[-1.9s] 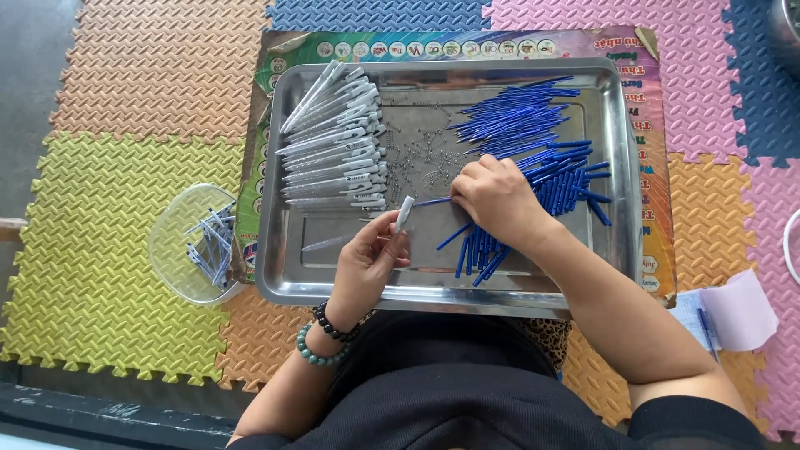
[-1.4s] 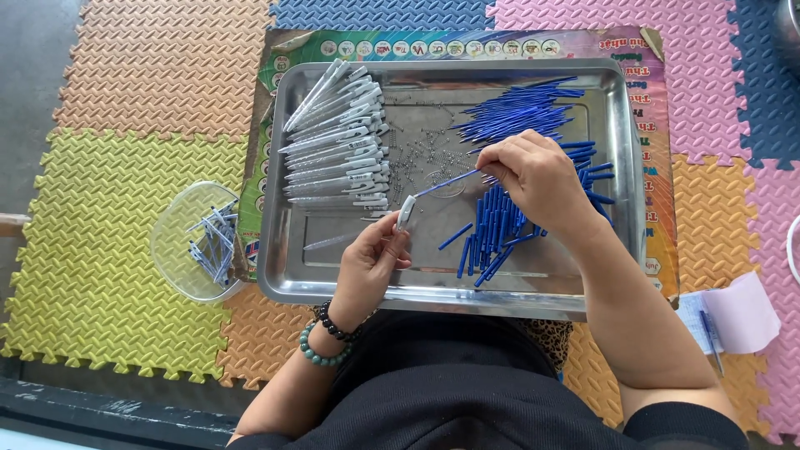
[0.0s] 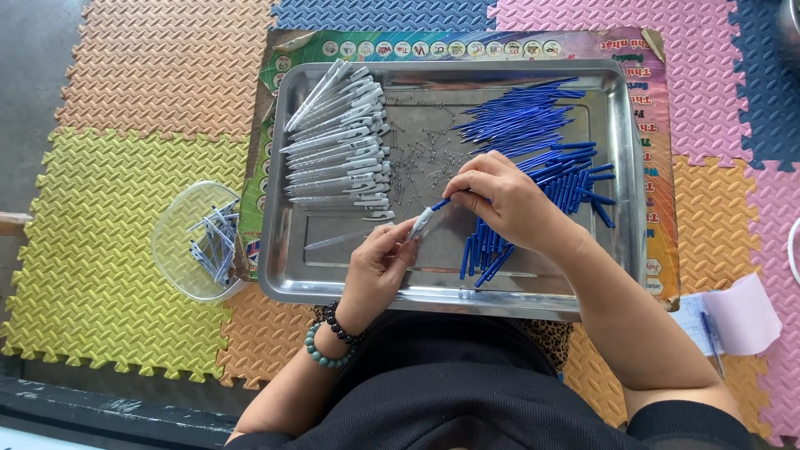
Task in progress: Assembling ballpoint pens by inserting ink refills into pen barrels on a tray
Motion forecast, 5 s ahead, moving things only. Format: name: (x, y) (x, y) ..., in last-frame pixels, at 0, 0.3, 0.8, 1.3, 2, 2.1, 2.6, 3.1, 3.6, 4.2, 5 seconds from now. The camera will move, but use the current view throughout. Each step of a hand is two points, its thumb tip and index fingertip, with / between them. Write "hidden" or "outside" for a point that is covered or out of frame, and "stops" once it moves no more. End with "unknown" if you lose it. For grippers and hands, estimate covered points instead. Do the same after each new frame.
clear pen barrel with white clip: (411, 235) (416, 237) (416, 237) (416, 237) (418, 238) (401, 228) (160, 219) hidden hidden hidden hidden
clear pen barrel with white clip: (348, 238) (348, 238) (348, 238) (348, 238) (348, 238) (348, 238) (348, 238) (380, 233) (412, 234) (428, 236) (435, 205)
left hand: (413, 245)/(415, 216) (415, 248)/(420, 219) (414, 247)/(419, 218) (413, 247)/(420, 220) (415, 248)/(421, 221) (401, 243)/(408, 218) (173, 212)/(151, 190) (377, 240)/(386, 223) (403, 244)/(410, 224) (424, 247)/(432, 230) (433, 211)/(442, 198)
right hand: (455, 195)/(446, 190) (454, 196)/(450, 188) (447, 203)/(439, 203) (443, 204)/(440, 212) (436, 196)/(444, 220) (432, 194)/(435, 211) (421, 201)/(429, 199) (442, 183)/(436, 178) (441, 194)/(433, 196) (500, 160)/(496, 156) (510, 152)/(508, 151)

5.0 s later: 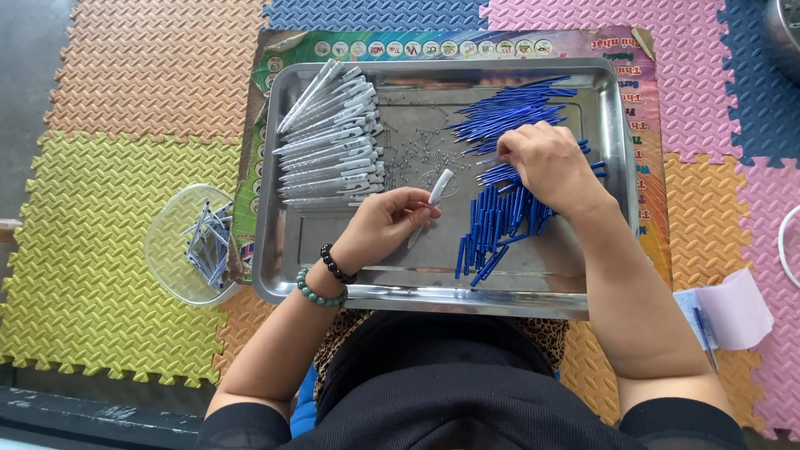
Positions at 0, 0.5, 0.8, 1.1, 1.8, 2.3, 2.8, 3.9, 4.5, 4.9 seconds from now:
thin blue ink refill: (492, 159) (465, 166) (466, 176) (448, 170) hidden hidden hidden hidden hidden hidden
blue pen plunger: hidden hidden hidden hidden (477, 150) (461, 162) (468, 170) (468, 165) (460, 174) hidden
right hand: (503, 154)/(501, 154) (476, 158)/(469, 152) (478, 159)/(465, 159) (476, 181)/(465, 173) (489, 161)/(478, 153) (476, 166)/(467, 156) (482, 162)/(470, 154) (480, 157)/(473, 142) (466, 169)/(456, 170) (460, 168)/(461, 182)

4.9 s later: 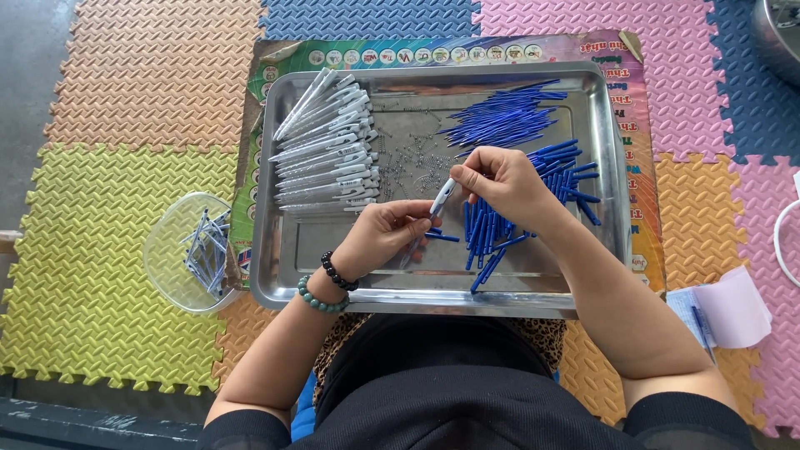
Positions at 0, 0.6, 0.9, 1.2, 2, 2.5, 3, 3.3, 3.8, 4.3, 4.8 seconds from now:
clear pen barrel with white clip: hidden hidden hidden hidden (344, 222) (345, 231) (406, 208) (414, 209) (416, 220) stops
thin blue ink refill: hidden hidden hidden hidden hidden hidden hidden hidden (497, 168) (469, 166) hidden
left hand: (428, 224)/(436, 203) (431, 228)/(439, 208) (432, 230)/(439, 210) (429, 228)/(438, 209) (225, 186)/(226, 177) (335, 217)/(343, 205) (404, 210)/(411, 195) (413, 209)/(419, 194) (417, 208)/(425, 186) (414, 209)/(426, 190) (417, 212)/(432, 195)
right hand: (456, 170)/(458, 184) (454, 165)/(458, 193) (454, 166)/(461, 200) (452, 164)/(459, 200) (446, 179)/(447, 173) (448, 179)/(443, 175) (441, 175)/(436, 168) (452, 175)/(439, 171) (498, 167)/(498, 164) (469, 163)/(468, 160) (447, 185)/(440, 181)

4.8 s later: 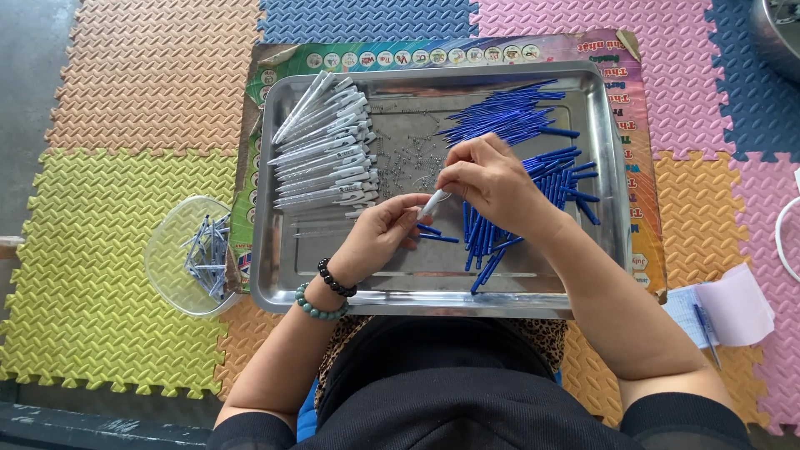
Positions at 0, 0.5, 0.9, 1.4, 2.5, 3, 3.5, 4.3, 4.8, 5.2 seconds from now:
clear pen barrel with white clip: (414, 221) (393, 199) (409, 209) (417, 221) (413, 223) (376, 203) (139, 216) hidden hidden hidden
clear pen barrel with white clip: hidden hidden hidden hidden hidden hidden (340, 236) (388, 205) (428, 182) (434, 202)
blue pen plunger: (428, 229) (415, 224) (452, 164) (460, 173) (441, 182) hidden hidden hidden hidden hidden
small metal spring: hidden hidden hidden hidden hidden hidden hidden hidden (442, 181) (457, 160)
left hand: (413, 213)/(429, 196) (388, 191)/(401, 167) (407, 205)/(422, 184) (413, 216)/(431, 198) (410, 213)/(426, 194) (365, 208)/(373, 178) (137, 231)/(114, 210) (387, 217)/(393, 196) (428, 193)/(426, 175) (433, 213)/(439, 198)
right hand: (443, 185)/(436, 181) (415, 224)/(421, 218) (460, 165)/(458, 162) (458, 175)/(460, 155) (447, 178)/(443, 176) (448, 174)/(443, 165) (444, 183)/(446, 182) (455, 174)/(442, 154) (454, 175)/(443, 146) (467, 158)/(460, 149)

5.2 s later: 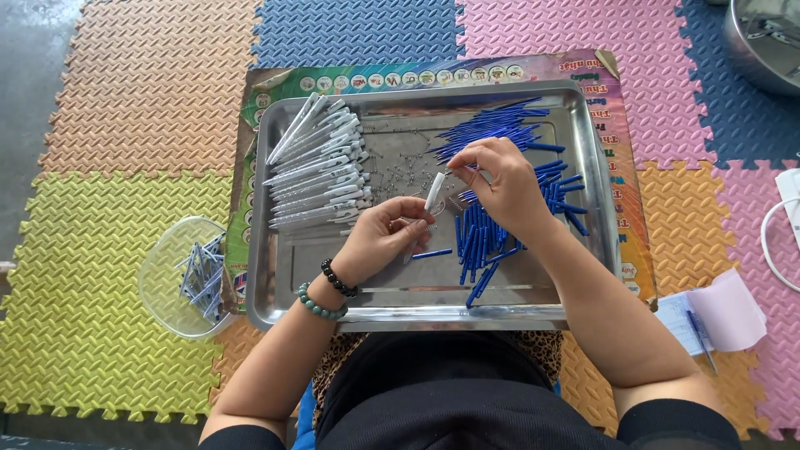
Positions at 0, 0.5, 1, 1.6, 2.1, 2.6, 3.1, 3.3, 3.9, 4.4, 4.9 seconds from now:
clear pen barrel with white clip: (425, 212) (426, 222) (425, 223) (421, 218) (421, 222) (427, 227) (407, 198) (407, 203) (420, 218) (429, 227) (430, 227)
blue pen plunger: (431, 254) (431, 254) (431, 254) (431, 254) (431, 254) (431, 254) (431, 254) (433, 224) (454, 174) (460, 177) (462, 176)
left hand: (424, 223)/(430, 208) (426, 228)/(433, 215) (425, 229)/(434, 214) (421, 225)/(429, 199) (419, 227)/(428, 201) (423, 236)/(436, 210) (407, 205)/(407, 177) (408, 208)/(406, 182) (417, 224)/(426, 200) (426, 234)/(436, 210) (429, 235)/(438, 211)
right hand: (455, 169)/(448, 160) (457, 176)/(450, 168) (458, 184)/(446, 174) (487, 175)/(487, 171) (474, 169)/(465, 162) (458, 188)/(446, 181) (438, 262)/(441, 244) (443, 224)/(444, 217) (471, 170)/(462, 164) (475, 160)/(467, 151) (474, 163)/(467, 155)

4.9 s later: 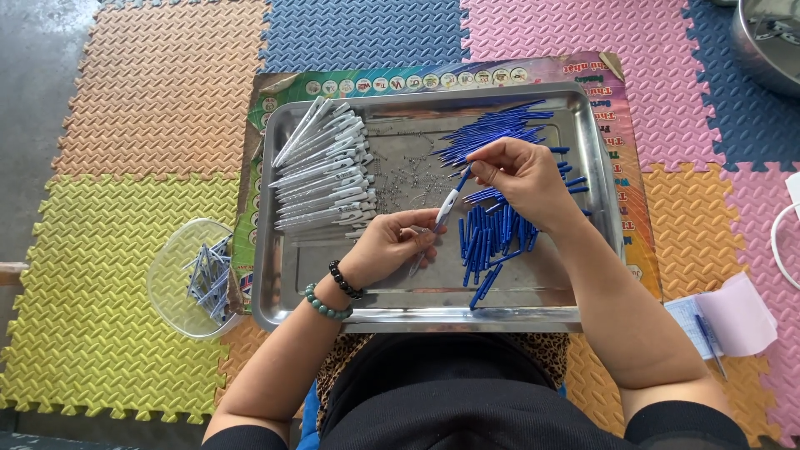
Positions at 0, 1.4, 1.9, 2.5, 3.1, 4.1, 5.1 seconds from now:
clear pen barrel with white clip: (434, 229) (434, 232) (435, 232) (436, 230) (148, 254) hidden hidden
clear pen barrel with white clip: hidden hidden hidden hidden (338, 239) (341, 246) (435, 221)
small metal spring: hidden hidden hidden hidden hidden (488, 141) (456, 176)
left hand: (433, 236)/(442, 213) (432, 239)/(440, 217) (433, 242)/(442, 220) (434, 240)/(443, 216) (142, 269)/(145, 253) (334, 252)/(333, 246) (428, 224)/(437, 207)
right hand: (477, 165)/(470, 157) (459, 186)/(455, 198) (459, 181)/(461, 207) (458, 174)/(459, 201) (433, 225)/(435, 224) (483, 152)/(481, 135) (462, 180)/(461, 171)

